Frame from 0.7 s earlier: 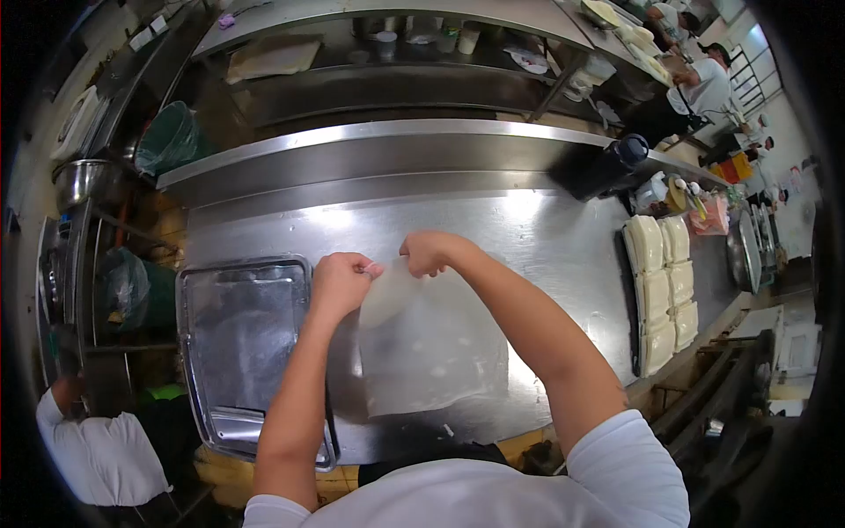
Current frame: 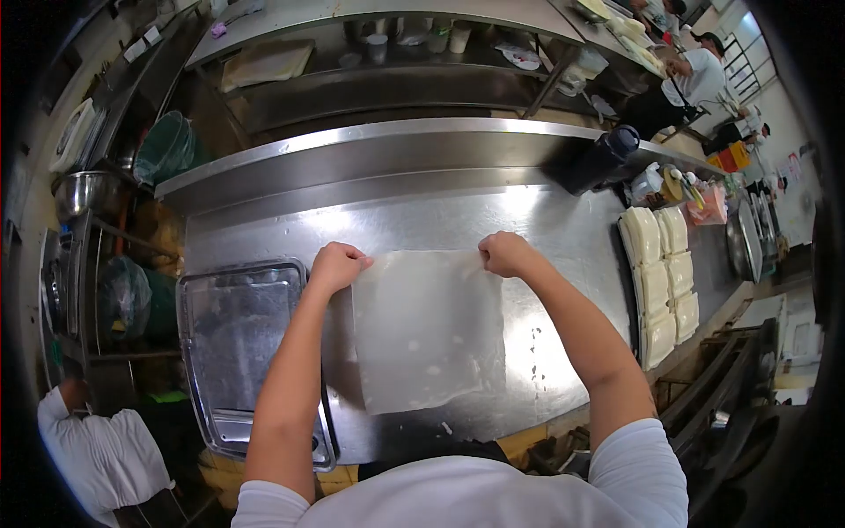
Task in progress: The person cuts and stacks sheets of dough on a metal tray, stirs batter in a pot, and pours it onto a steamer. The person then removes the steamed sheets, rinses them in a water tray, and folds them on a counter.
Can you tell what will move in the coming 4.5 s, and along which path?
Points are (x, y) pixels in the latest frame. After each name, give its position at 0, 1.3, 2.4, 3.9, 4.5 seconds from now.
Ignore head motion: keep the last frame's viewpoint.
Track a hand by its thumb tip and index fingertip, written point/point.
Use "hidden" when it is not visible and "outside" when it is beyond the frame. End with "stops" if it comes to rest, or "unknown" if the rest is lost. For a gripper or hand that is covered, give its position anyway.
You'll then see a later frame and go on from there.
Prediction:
translucent white steamed dough sheet: (429, 330) (417, 359) (410, 361) (440, 408) (425, 424)
left hand: (369, 261)/(361, 261) (340, 353)/(338, 343) (372, 328)/(365, 324) (358, 418)/(360, 406) (350, 424)/(346, 413)
right hand: (493, 260)/(489, 260) (468, 333)/(491, 305) (396, 317)/(392, 299) (518, 393)/(515, 386) (434, 402)/(434, 388)

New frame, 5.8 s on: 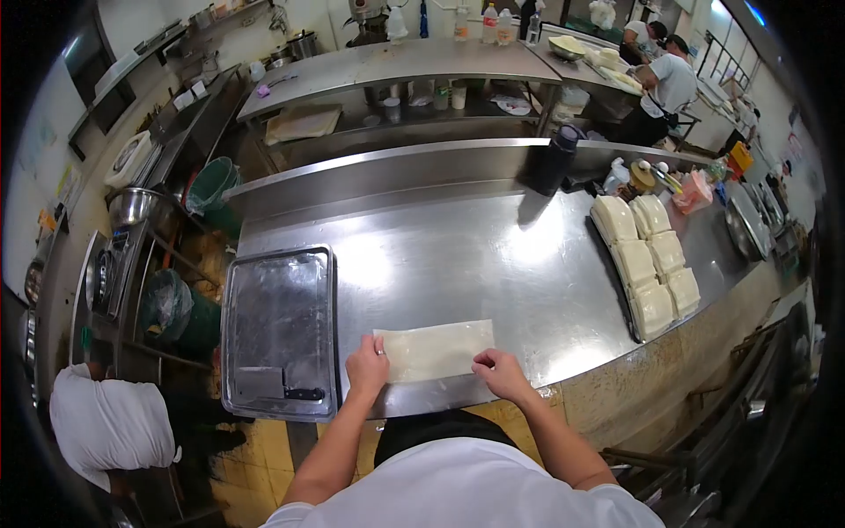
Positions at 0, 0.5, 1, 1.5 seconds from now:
translucent white steamed dough sheet: (434, 351) (474, 343) (314, 334) hidden
left hand: (380, 339)/(373, 343) (469, 309)/(457, 310) (288, 296)/(283, 294) (200, 300)/(196, 295)
right hand: (475, 367)/(478, 362) (502, 379)/(503, 372) (414, 363)/(418, 356) (261, 343)/(265, 340)

